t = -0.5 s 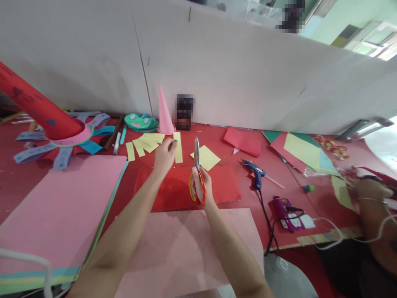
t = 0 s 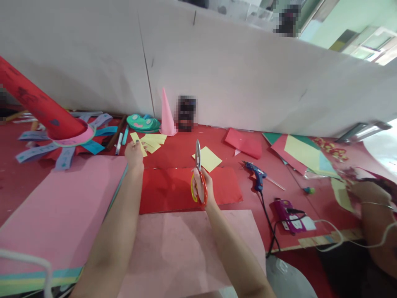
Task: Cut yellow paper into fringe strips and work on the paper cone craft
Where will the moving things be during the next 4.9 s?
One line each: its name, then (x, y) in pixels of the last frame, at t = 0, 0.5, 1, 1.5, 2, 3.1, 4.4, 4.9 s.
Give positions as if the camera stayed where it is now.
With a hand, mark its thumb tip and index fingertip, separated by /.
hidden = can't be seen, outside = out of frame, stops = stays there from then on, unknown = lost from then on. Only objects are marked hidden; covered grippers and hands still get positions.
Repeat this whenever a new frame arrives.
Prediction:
red and yellow handled scissors: (199, 172) (201, 172) (216, 170) (214, 171) (217, 169) hidden (194, 175) (196, 174)
yellow paper sheet: (208, 159) (208, 159) (206, 156) (194, 148) (210, 155) (200, 158) (184, 113) (205, 135)
left hand: (139, 142)/(142, 141) (151, 142)/(154, 136) (198, 173)/(202, 165) (185, 152)/(185, 147) (193, 154)/(197, 157) (188, 164)/(183, 165) (179, 135)/(177, 140) (192, 150)/(189, 153)
right hand: (195, 170)/(193, 175) (198, 169)/(195, 173) (218, 164)/(210, 166) (214, 164)/(208, 166) (216, 163)/(211, 173) unknown

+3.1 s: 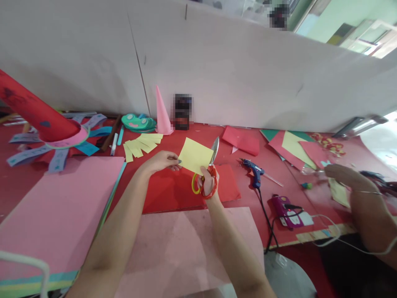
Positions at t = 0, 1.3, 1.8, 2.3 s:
yellow paper sheet: (195, 156) (176, 111) (198, 133) (195, 135)
left hand: (184, 163)/(179, 164) (173, 134)/(171, 139) (187, 149)/(184, 152) (186, 149)/(184, 152)

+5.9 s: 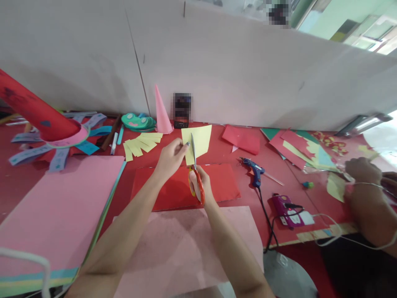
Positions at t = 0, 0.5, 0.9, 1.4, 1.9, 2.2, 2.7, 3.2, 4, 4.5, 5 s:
yellow paper sheet: (198, 142) (202, 144) (205, 149) (205, 149) (206, 150) (204, 150) (197, 151) (193, 153) (193, 153) (193, 153) (191, 150)
yellow paper strip: hidden hidden hidden hidden hidden hidden hidden (181, 150) (136, 144) hidden hidden
left hand: (188, 145)/(183, 152) (187, 146)/(180, 154) (190, 148)/(183, 155) (191, 149)/(184, 156) (191, 150)/(184, 156) (191, 150)/(184, 156) (189, 150)/(182, 156) (180, 147)/(174, 153) (163, 143)/(165, 142) (186, 164)/(189, 165) (191, 167)/(191, 160)

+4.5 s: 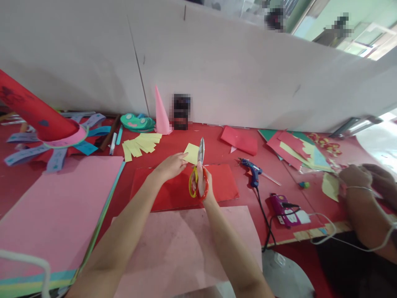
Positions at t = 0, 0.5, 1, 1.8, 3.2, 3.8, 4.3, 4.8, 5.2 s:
red and yellow handled scissors: (200, 168) (200, 168) (200, 168) (202, 168) (207, 172) (208, 174) (199, 176) (203, 171) (208, 165)
yellow paper sheet: (192, 154) (190, 150) (188, 148) (185, 151) (203, 154) (206, 159) (189, 168) (190, 169) (176, 127)
left hand: (185, 164)/(188, 165) (191, 167)/(190, 161) (190, 167)/(189, 157) (175, 154)/(175, 148) (184, 157)/(196, 152) (187, 162)/(200, 163) (180, 162)/(182, 161) (177, 171)/(177, 171) (168, 142)/(169, 141)
right hand: (199, 164)/(194, 171) (199, 163)/(193, 171) (197, 164)/(192, 172) (201, 162)/(194, 169) (210, 161)/(201, 175) (204, 164)/(202, 175) (191, 172)/(193, 181) (195, 168)/(194, 173) (200, 164)/(199, 162)

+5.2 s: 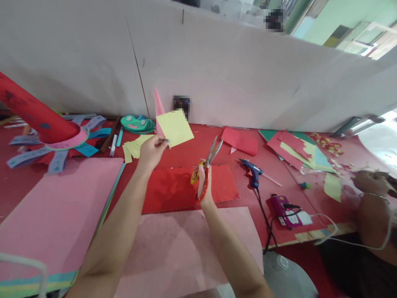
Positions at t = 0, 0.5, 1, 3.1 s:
red and yellow handled scissors: (207, 166) (200, 169) (192, 172) (194, 171)
yellow paper sheet: (175, 128) (178, 116) (196, 130) (196, 132)
left hand: (168, 143)/(168, 143) (168, 133)/(167, 136) (182, 143)/(181, 146) (182, 145)/(182, 147)

